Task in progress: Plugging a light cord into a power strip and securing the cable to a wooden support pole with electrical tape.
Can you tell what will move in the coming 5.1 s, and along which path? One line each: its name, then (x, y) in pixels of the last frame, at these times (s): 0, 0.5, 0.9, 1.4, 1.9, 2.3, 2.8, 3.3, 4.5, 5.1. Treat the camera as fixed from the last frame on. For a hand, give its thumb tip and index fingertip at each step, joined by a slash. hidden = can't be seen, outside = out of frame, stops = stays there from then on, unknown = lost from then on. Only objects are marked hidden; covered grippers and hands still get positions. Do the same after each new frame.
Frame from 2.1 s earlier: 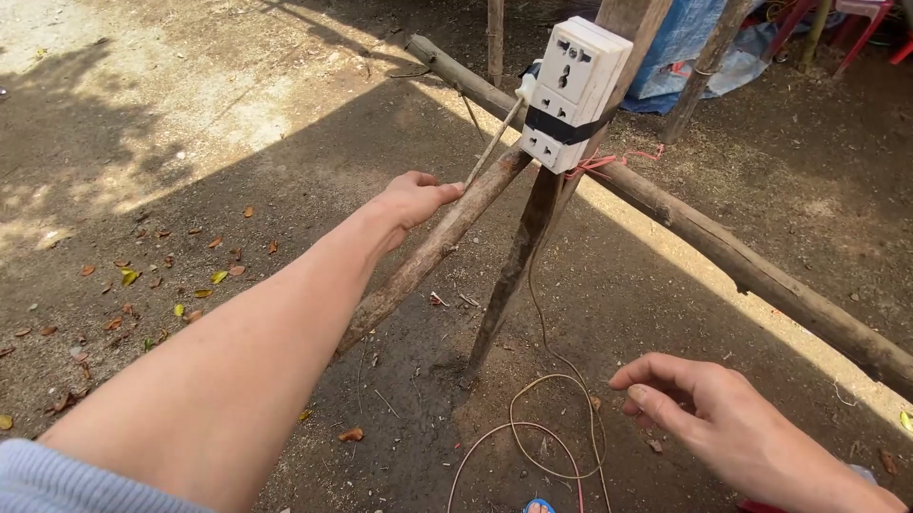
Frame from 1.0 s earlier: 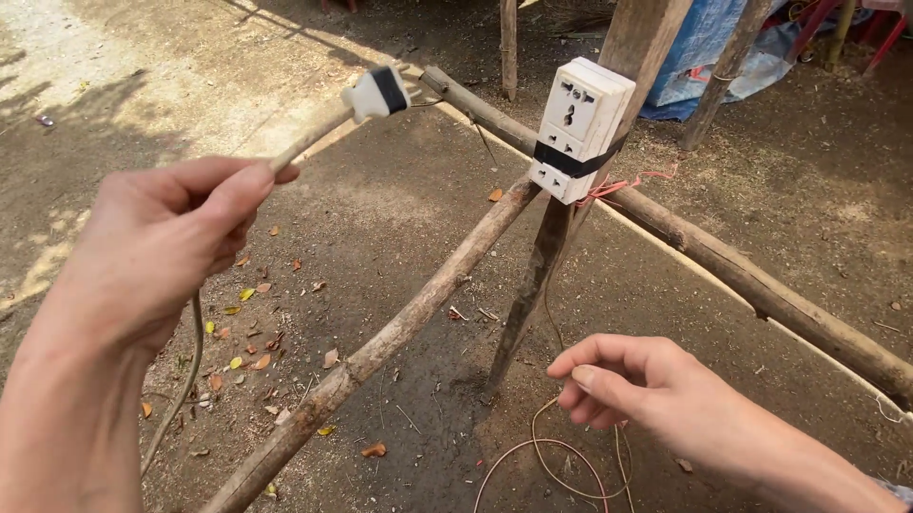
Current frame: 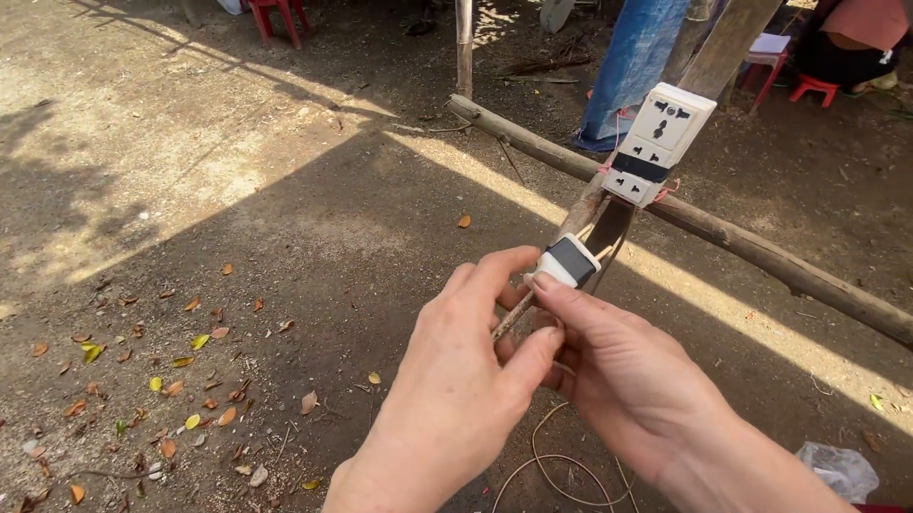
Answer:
beige light cord with white plug: (539, 289) (538, 246) (563, 206) (580, 100) (592, 110) (602, 106) (618, 121) (638, 135) (628, 163) (627, 161)
left hand: (549, 337)/(541, 257) (537, 263)/(526, 237) (575, 218)/(557, 196) (596, 109)/(568, 100) (598, 119)/(588, 117) (609, 115)/(596, 113) (628, 134)/(615, 132) (641, 150)/(631, 146) (638, 174)/(618, 171) (635, 170)/(619, 171)
right hand: (541, 286)/(520, 292) (532, 247)/(517, 247) (573, 198)/(569, 207) (742, 155)/(747, 140) (702, 184)/(716, 142) (708, 143)/(701, 135) (698, 143)/(699, 134) (699, 137)/(700, 121) (698, 135)/(694, 111) (692, 138)/(694, 112)

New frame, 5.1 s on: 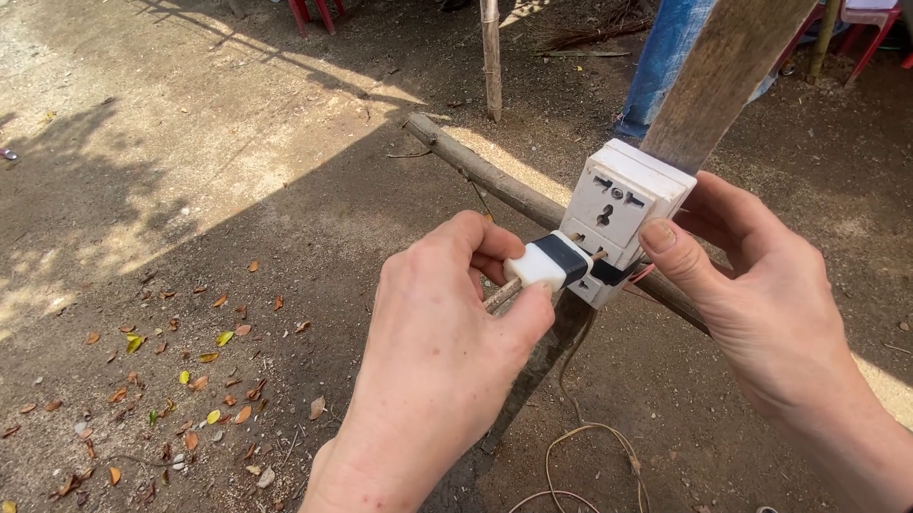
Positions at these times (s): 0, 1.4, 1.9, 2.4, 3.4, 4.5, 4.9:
beige light cord with white plug: (535, 268) (552, 261) (550, 261) (561, 259) (559, 260) (469, 348) (417, 410)
left hand: (540, 288)/(526, 280) (564, 285)/(539, 260) (564, 284)/(539, 260) (574, 283)/(546, 260) (574, 284)/(538, 286) (422, 449)/(407, 396) outside/(316, 463)
right hand: (645, 231)/(673, 171) (649, 235)/(689, 172) (647, 236)/(688, 175) (648, 239)/(692, 176) (641, 228)/(685, 169) (615, 391)/(615, 365) outside/(464, 495)

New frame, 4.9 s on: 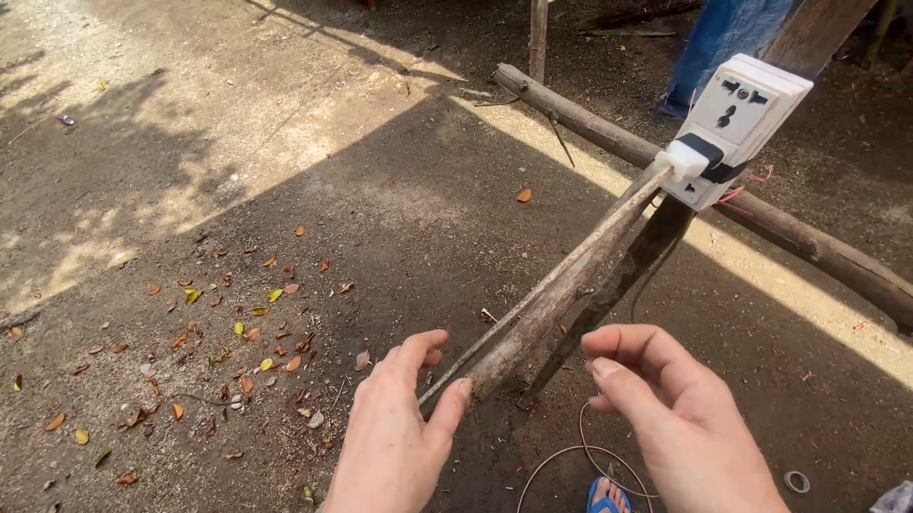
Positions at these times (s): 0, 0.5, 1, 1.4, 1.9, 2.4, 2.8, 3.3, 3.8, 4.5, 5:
beige light cord with white plug: (535, 295) (497, 324) (483, 340) (486, 337) (430, 324) (465, 354) (488, 353) (481, 357) (469, 385) (467, 413) (425, 444)
left hand: (464, 383)/(445, 337) (433, 407)/(444, 399) (395, 426)/(393, 417) (374, 474)/(370, 482) (311, 492)/(327, 495) outside outside/(348, 507) outside/(362, 476) outside/(347, 503) outside outside/(351, 501)
right hand: (603, 369)/(585, 352) (549, 454)/(535, 439) (532, 505)/(521, 496) outside (480, 511)/(465, 511) (466, 496)/(455, 499) (475, 489)/(460, 493) (475, 487)/(463, 490) (452, 502)/(442, 502) (433, 506)/(424, 510) (385, 493)/(368, 497)

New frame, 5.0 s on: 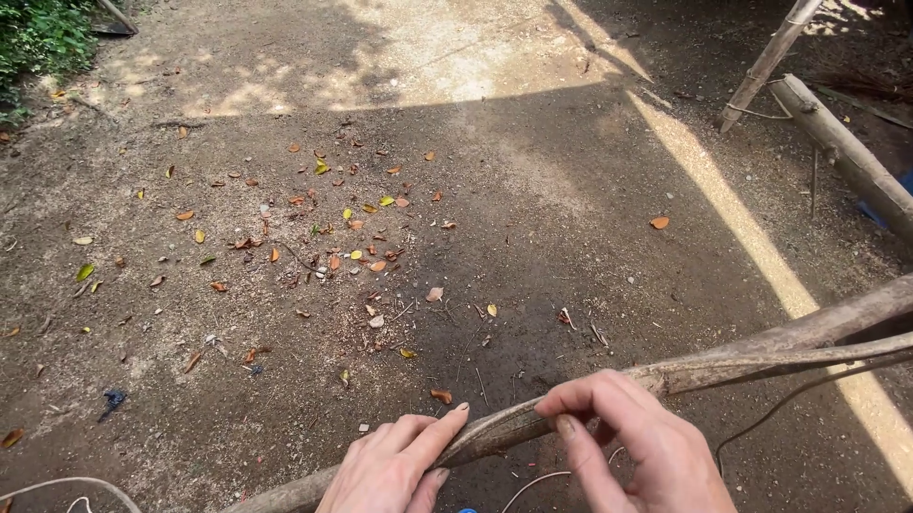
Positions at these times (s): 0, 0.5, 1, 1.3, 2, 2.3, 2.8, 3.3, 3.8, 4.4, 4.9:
beige light cord with white plug: (549, 399) (510, 404) (508, 398) (499, 385) (542, 305) (548, 254) (618, 137) (666, 100) (623, 106) (585, 243) (571, 257)
left hand: (440, 479)/(463, 408) (441, 456)/(467, 409) (425, 464)/(451, 413) (406, 449)/(431, 417) (391, 392)/(412, 367) (386, 348)/(414, 321) (441, 203)/(467, 233) (539, 192)/(544, 204) (610, 210)/(558, 183) (565, 387)/(552, 343) (172, 448)/(151, 495)
right hand: (565, 423)/(546, 417) (526, 431)/(512, 377) (531, 400)/(523, 382) (521, 388)/(509, 374) (685, 376)/(655, 371) (813, 396)/(792, 374) outside (689, 355)/(658, 325) (532, 370)/(513, 370) (562, 362)/(531, 360) (561, 374)/(536, 372)

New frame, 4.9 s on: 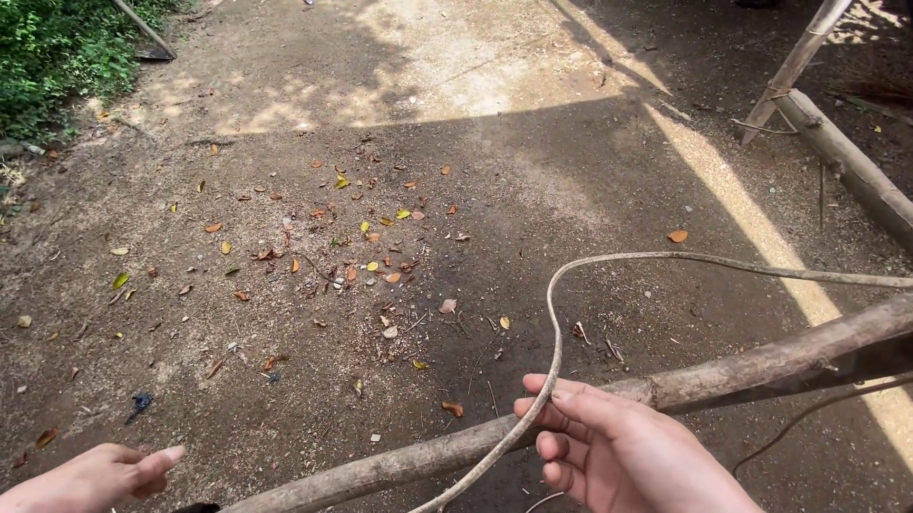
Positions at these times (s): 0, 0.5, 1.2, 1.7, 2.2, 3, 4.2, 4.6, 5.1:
beige light cord with white plug: (561, 271) (567, 276) (563, 284) (565, 292) (555, 290) (566, 298) (572, 318) (633, 312) (627, 321)
strip of black electrical tape: (197, 507) (205, 458) (195, 475) (190, 391) outside (548, 463) (483, 423) (545, 390) (529, 385)
left hand: (186, 450)/(165, 496) (190, 466)/(212, 453) (195, 469)/(205, 448) (165, 381)/(179, 364) outside (539, 478)/(548, 465) (478, 409)/(488, 405) (538, 367)/(558, 364) (502, 328)/(517, 314)
right hand: (549, 386)/(527, 384) (555, 395)/(535, 390) (552, 402)/(532, 395) (549, 426)/(530, 408) (553, 416)/(527, 399) (601, 437)/(566, 407) (699, 450)/(661, 428) (578, 458)/(539, 381) (597, 491)/(576, 472)

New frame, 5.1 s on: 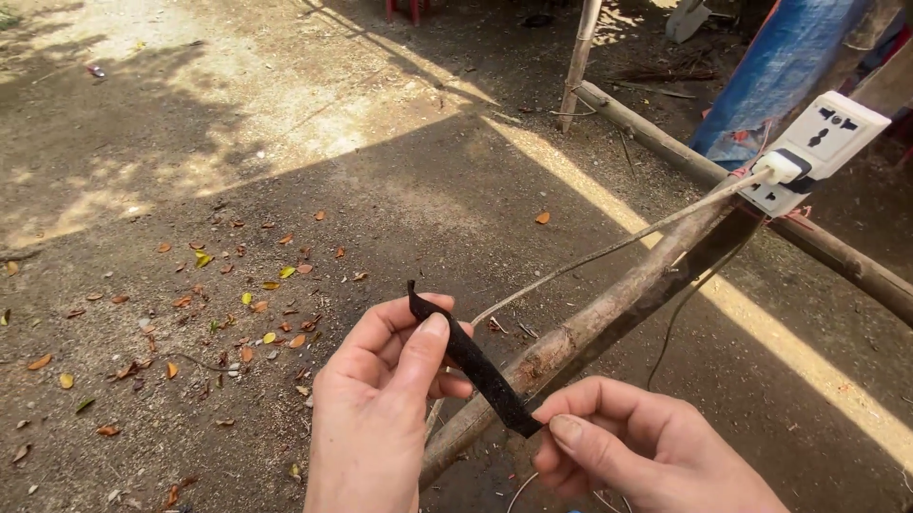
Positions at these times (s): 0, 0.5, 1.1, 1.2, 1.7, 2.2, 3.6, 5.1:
beige light cord with white plug: (535, 285) (560, 275) (537, 288) (535, 290) (498, 313) (436, 399) (436, 399) (423, 451)
strip of black electrical tape: (478, 366) (520, 330) (548, 340) (552, 342) (556, 377) outside outside outside
left hand: (439, 323)/(448, 307) (493, 308)/(482, 292) (511, 325)/(488, 306) (507, 326)/(486, 309) (493, 396)/(469, 396) outside outside outside
right hand: (562, 432)/(540, 426) (595, 367)/(542, 313) (602, 366)/(596, 372) (607, 362)/(600, 369) (625, 382)/(627, 386) outside outside outside

